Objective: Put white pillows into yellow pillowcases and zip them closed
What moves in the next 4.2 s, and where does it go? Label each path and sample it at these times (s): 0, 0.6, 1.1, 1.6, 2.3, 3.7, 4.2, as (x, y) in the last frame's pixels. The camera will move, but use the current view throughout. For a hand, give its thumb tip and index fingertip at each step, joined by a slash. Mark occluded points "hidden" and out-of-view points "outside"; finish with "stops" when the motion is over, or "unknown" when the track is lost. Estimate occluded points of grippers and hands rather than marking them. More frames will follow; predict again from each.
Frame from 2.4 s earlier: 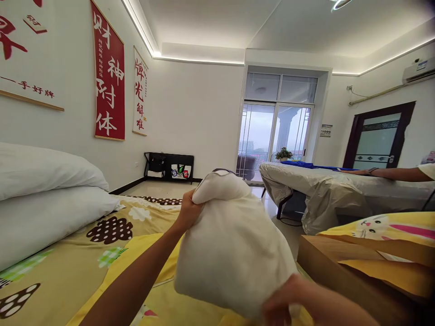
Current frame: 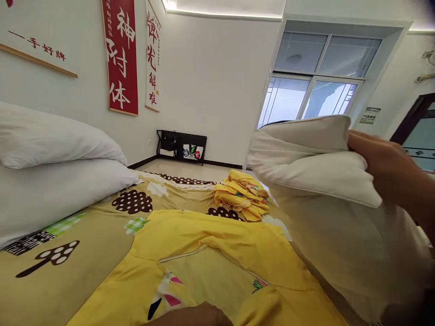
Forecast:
white pillow: (333, 213) (291, 269) (283, 265) (279, 268) (262, 258) (277, 261) (269, 269)
yellow printed pillowcase: (207, 272) (181, 254) (177, 267) (169, 266) (154, 250) (169, 234) (171, 231)
left hand: outside (175, 280)/(186, 280) (189, 258)/(191, 250) (183, 243)/(186, 244) (188, 233)/(188, 236) (202, 226)/(204, 224) (172, 255)/(181, 249)
right hand: (325, 165)/(334, 166) (235, 267)/(222, 262) (234, 235)/(222, 235) (222, 263)/(210, 252) (203, 257)/(196, 254) (204, 262)/(197, 245) (203, 280)/(193, 250)

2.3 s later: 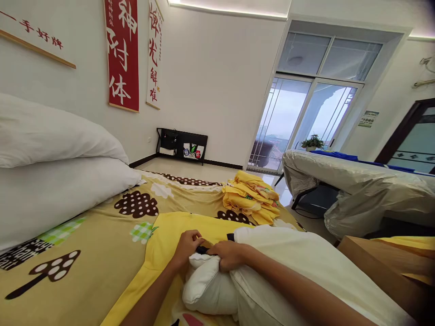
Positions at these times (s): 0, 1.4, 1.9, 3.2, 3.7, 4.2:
white pillow: (292, 272) (307, 275) (301, 285) (303, 278) (302, 282) (306, 276)
yellow printed pillowcase: (170, 263) (180, 243) (182, 242) (180, 264) (180, 275) (183, 277)
left hand: (202, 240)/(202, 243) (217, 232)/(218, 230) (188, 267)/(196, 259) (226, 324)/(211, 322) outside outside
right hand: (223, 269)/(213, 265) (224, 275)/(213, 254) (228, 298)/(215, 263) (218, 290)/(205, 289) outside/(251, 323) (248, 293)/(221, 291)

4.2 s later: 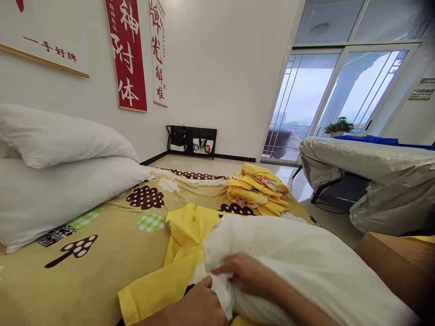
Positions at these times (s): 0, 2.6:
white pillow: (299, 270) (294, 278)
yellow printed pillowcase: (178, 263) (185, 276)
left hand: (217, 323)/(208, 323) (174, 296)/(173, 300)
right hand: (238, 282)/(212, 277) outside

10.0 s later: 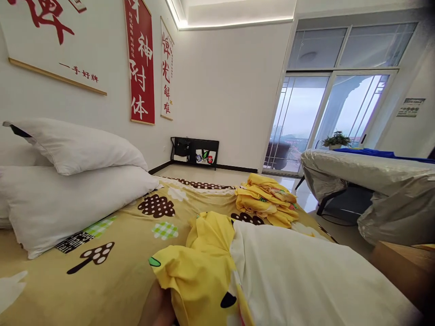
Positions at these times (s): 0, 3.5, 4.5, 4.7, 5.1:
white pillow: hidden (307, 256) (318, 258) stops
yellow printed pillowcase: (204, 272) (213, 236) (214, 238) (208, 234) (216, 241)

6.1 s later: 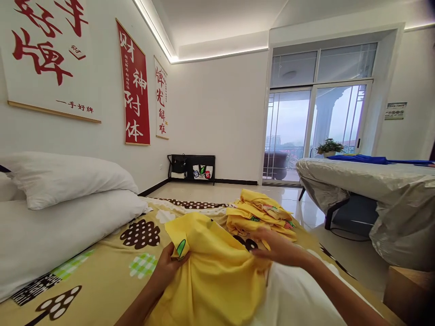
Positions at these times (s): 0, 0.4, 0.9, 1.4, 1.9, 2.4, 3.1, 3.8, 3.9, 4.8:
white pillow: (292, 297) (292, 297) (292, 297) (310, 304) (308, 310) (307, 305) (299, 302) (292, 295) (297, 293) (293, 293)
yellow printed pillowcase: (211, 272) (208, 271) (201, 274) (208, 285) (204, 294) (198, 277) (202, 293) (198, 284) (197, 283) (194, 271)
left hand: (191, 254)/(189, 243) (179, 258)/(177, 270) (187, 251)/(193, 248) (211, 257)/(212, 260) (203, 282)/(204, 266) (188, 246)/(190, 250) (200, 271)/(205, 262) (195, 268)/(200, 255) (198, 263)/(202, 257) unknown
right hand: (248, 252)/(246, 242) (213, 237)/(224, 247) (217, 241)/(221, 249) (224, 266)/(223, 269) (220, 268)/(221, 275) (229, 265)/(229, 271) (216, 252)/(216, 259) (218, 270)/(211, 264) (213, 273)/(205, 272) (211, 255)/(211, 261)

